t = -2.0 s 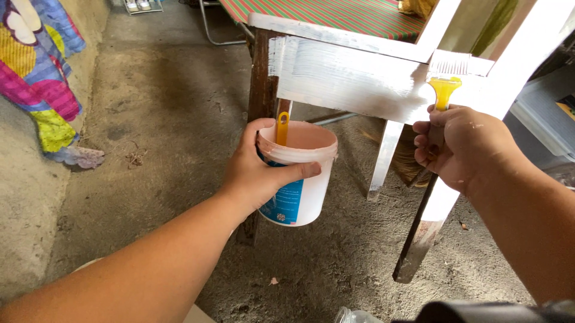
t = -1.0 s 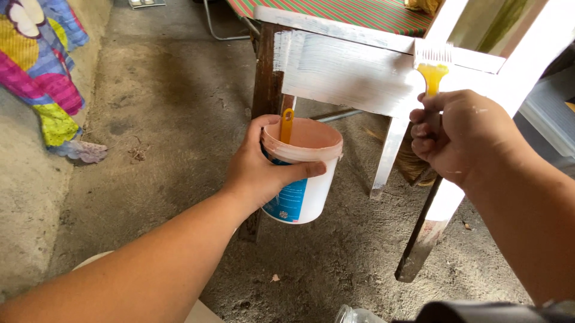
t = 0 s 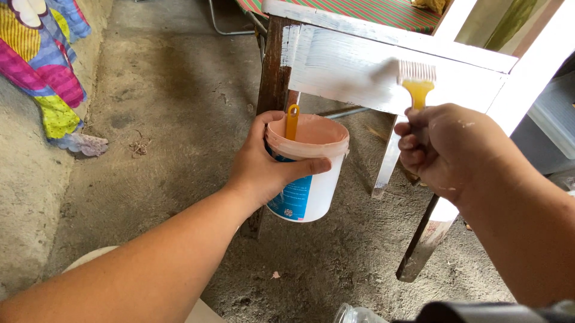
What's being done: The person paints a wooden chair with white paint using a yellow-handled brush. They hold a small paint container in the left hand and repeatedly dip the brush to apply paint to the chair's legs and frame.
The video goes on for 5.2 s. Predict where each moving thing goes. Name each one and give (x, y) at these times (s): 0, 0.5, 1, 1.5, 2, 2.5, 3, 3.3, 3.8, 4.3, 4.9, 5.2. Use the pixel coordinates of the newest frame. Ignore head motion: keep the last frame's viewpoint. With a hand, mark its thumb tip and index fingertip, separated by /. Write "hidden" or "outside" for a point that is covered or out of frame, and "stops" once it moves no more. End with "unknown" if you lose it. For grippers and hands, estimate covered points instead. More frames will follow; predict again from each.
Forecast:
yellow-handled paintbrush: (418, 105) (408, 79) (385, 80) (370, 91) (378, 71) (369, 91) (341, 79) (334, 73) (317, 63) (314, 62) (337, 79) (348, 75)
right hand: (412, 113)/(407, 116) (403, 93)/(397, 96) (381, 92)/(376, 98) (369, 100)/(364, 101) (372, 86)/(371, 88) (366, 98)/(361, 101) (337, 90)/(330, 92) (328, 85)/(321, 89) (315, 78)/(309, 82) (312, 75)/(305, 75) (332, 90)/(327, 92) (341, 87)/(340, 90)

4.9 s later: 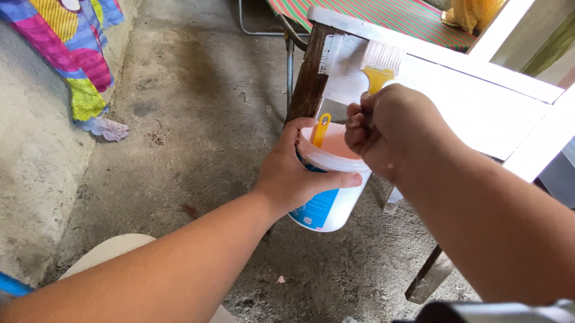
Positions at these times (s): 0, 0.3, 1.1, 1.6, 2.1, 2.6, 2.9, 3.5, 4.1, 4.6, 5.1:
yellow-handled paintbrush: (375, 88) (386, 85) (328, 71) (316, 47) (317, 57) (307, 52) (319, 57) (317, 50) (350, 75) (392, 78) (366, 73)
yellow-handled paintbrush: (318, 139) (317, 139) (309, 139) (308, 139) (310, 138) (308, 140) (305, 141) (313, 138) (311, 142) (315, 138) (317, 138)
right hand: (368, 99)/(363, 100) (377, 97)/(375, 99) (321, 74)/(306, 77) (310, 56)/(297, 58) (310, 68)/(297, 69) (301, 67)/(292, 67) (317, 85)/(308, 76) (302, 74)/(295, 67) (344, 94)/(339, 93) (385, 88)/(374, 88) (375, 76)/(373, 80)

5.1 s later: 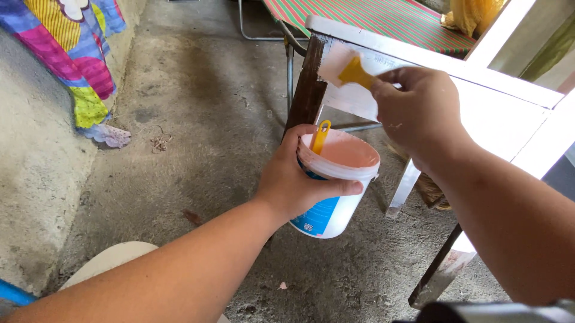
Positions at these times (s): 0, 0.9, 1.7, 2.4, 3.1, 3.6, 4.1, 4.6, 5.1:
white paint tub with blue label: (333, 184) (333, 181) (334, 180) (331, 181) (321, 188) (323, 184) (324, 182) (321, 183) (317, 185)
yellow-handled paintbrush: (367, 80) (510, 123) hidden hidden hidden hidden hidden hidden hidden
yellow-handled paintbrush: (318, 145) hidden hidden hidden (313, 148) (335, 136) (357, 138) (366, 135) (389, 127)
left hand: (356, 193)/(316, 130) (355, 188)/(312, 130) (354, 190)/(315, 132) (352, 190)/(313, 129) (338, 201)/(312, 124) (341, 194)/(318, 132) (342, 193)/(321, 134) (339, 194)/(301, 128) (337, 197)/(303, 130)
right hand: (376, 83)/(374, 87) (509, 137)/(510, 152) outside outside (326, 141)/(328, 130) (365, 101)/(360, 108) (396, 90)/(369, 114) (390, 96)/(383, 111) (428, 96)/(415, 109)

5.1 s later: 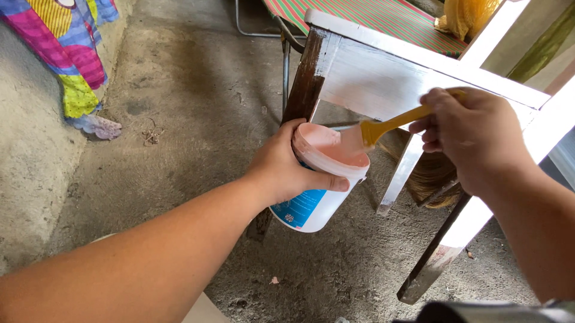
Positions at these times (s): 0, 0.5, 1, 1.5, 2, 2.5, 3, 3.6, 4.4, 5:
yellow-handled paintbrush: (394, 123) (382, 92) (383, 78) (406, 91) (362, 64) (367, 74) (388, 83) (418, 94) (571, 152) (356, 77)
right hand: (433, 93)/(419, 106) (426, 102)/(408, 94) (405, 79)/(399, 78) (431, 93)/(426, 89) (385, 61)/(381, 61) (390, 75)/(384, 73) (410, 88)/(404, 85) (441, 96)/(435, 95) outside (375, 77)/(369, 66)

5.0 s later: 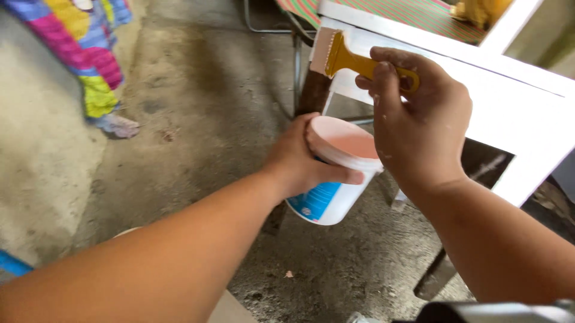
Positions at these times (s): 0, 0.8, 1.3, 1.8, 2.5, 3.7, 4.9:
yellow-handled paintbrush: (359, 65) (380, 73) (515, 122) (402, 94) hidden (453, 141) (431, 115)
right hand: (379, 63)/(373, 52) (403, 76)/(397, 70) (535, 139)/(532, 128) (433, 108)/(423, 102) unknown

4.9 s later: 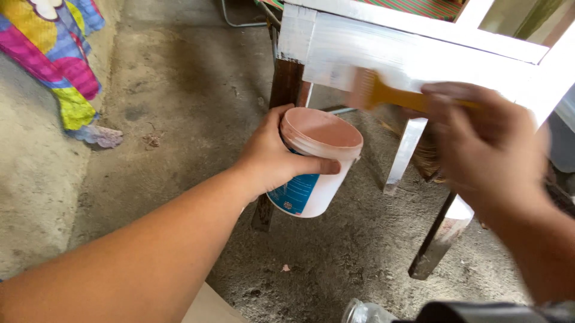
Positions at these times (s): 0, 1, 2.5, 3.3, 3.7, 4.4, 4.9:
yellow-handled paintbrush: (405, 99) (482, 120) (510, 116) (455, 114) (484, 102) (437, 81) (494, 85)
right hand: (447, 111)/(436, 106) (514, 143)/(507, 131) (538, 130)/(525, 128) (486, 126)/(477, 124) (487, 109)/(483, 110) (453, 92)/(451, 89) (497, 91)/(495, 92)

